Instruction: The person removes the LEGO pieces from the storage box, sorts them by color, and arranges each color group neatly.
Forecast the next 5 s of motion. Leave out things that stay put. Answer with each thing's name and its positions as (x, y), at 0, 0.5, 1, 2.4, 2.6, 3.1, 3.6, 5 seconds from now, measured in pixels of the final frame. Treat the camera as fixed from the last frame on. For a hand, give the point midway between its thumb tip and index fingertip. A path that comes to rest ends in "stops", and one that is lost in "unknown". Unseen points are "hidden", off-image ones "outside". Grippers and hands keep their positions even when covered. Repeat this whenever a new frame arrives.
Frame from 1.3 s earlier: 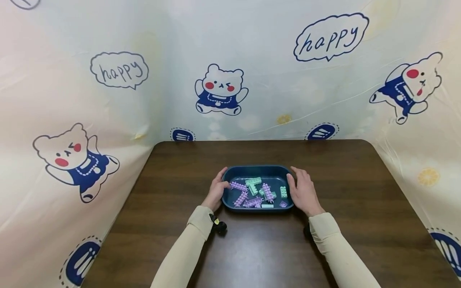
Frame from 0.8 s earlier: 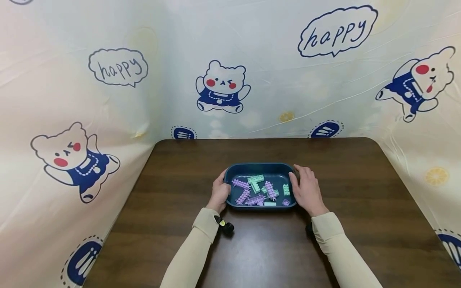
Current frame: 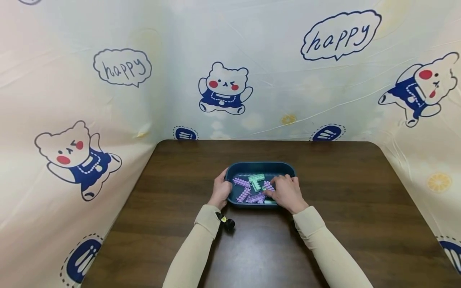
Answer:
long purple LEGO piece: (269, 187) (270, 186) (271, 184) (252, 205) (248, 213) (247, 219) (247, 221) (251, 219)
right hand: (261, 190) (263, 188) (263, 185) (245, 207) (242, 214) (243, 220) (243, 221) (248, 216)

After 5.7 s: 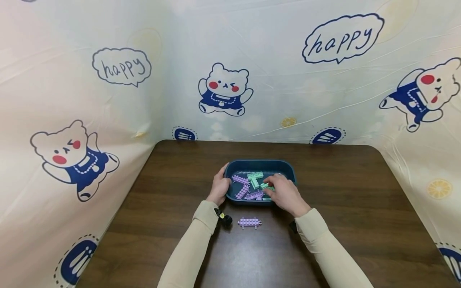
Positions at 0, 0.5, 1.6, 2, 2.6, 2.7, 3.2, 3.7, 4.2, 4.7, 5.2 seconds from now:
long purple LEGO piece: (254, 195) (254, 195) (255, 195) (255, 193) (257, 189) (258, 187) (260, 186) (262, 186) (264, 185) (267, 186) (271, 189)
right hand: (257, 188) (252, 192) (252, 192) (254, 193) (255, 192) (255, 192) (256, 189) (256, 184) (258, 186) (262, 185) (266, 191)

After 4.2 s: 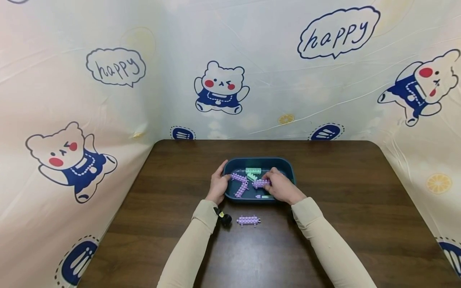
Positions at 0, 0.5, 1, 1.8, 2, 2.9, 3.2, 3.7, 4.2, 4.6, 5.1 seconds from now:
long purple LEGO piece: (261, 183) (265, 184) (269, 187) (273, 199) (273, 202) (270, 214) (272, 215) stops
right hand: (256, 184) (260, 183) (264, 189) (269, 201) (269, 205) (266, 217) stops

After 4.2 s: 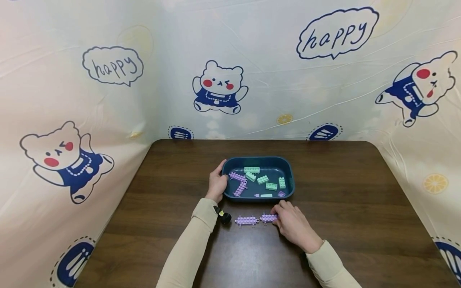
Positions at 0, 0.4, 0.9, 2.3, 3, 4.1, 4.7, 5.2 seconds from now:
long purple LEGO piece: (240, 189) (240, 189) (240, 189) (240, 189) (242, 189) (250, 185) (263, 183) (270, 185)
right hand: (267, 219) (267, 219) (268, 217) (237, 185) (237, 188) (247, 185) (258, 185) (265, 188)

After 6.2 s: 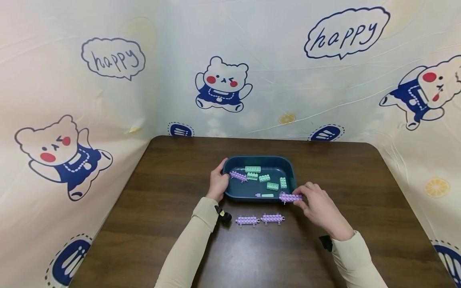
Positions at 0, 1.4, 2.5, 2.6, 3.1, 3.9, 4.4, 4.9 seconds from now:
long purple LEGO piece: (291, 198) (298, 216) stops
right hand: (288, 201) (295, 218) (294, 219) (294, 219) (293, 219) (293, 193) (258, 176) (235, 171)

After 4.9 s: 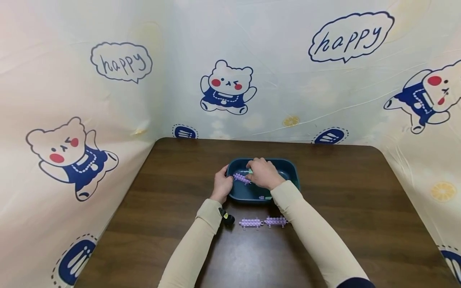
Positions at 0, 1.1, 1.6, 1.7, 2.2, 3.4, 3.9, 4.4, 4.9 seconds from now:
long purple LEGO piece: (242, 178) (241, 178) (244, 180) (245, 180) (253, 180) (283, 186) (303, 192) (320, 202) (325, 213)
right hand: (239, 173) (240, 182) (242, 181) (243, 181) (251, 181) (283, 188) (304, 194) (321, 204) (325, 215)

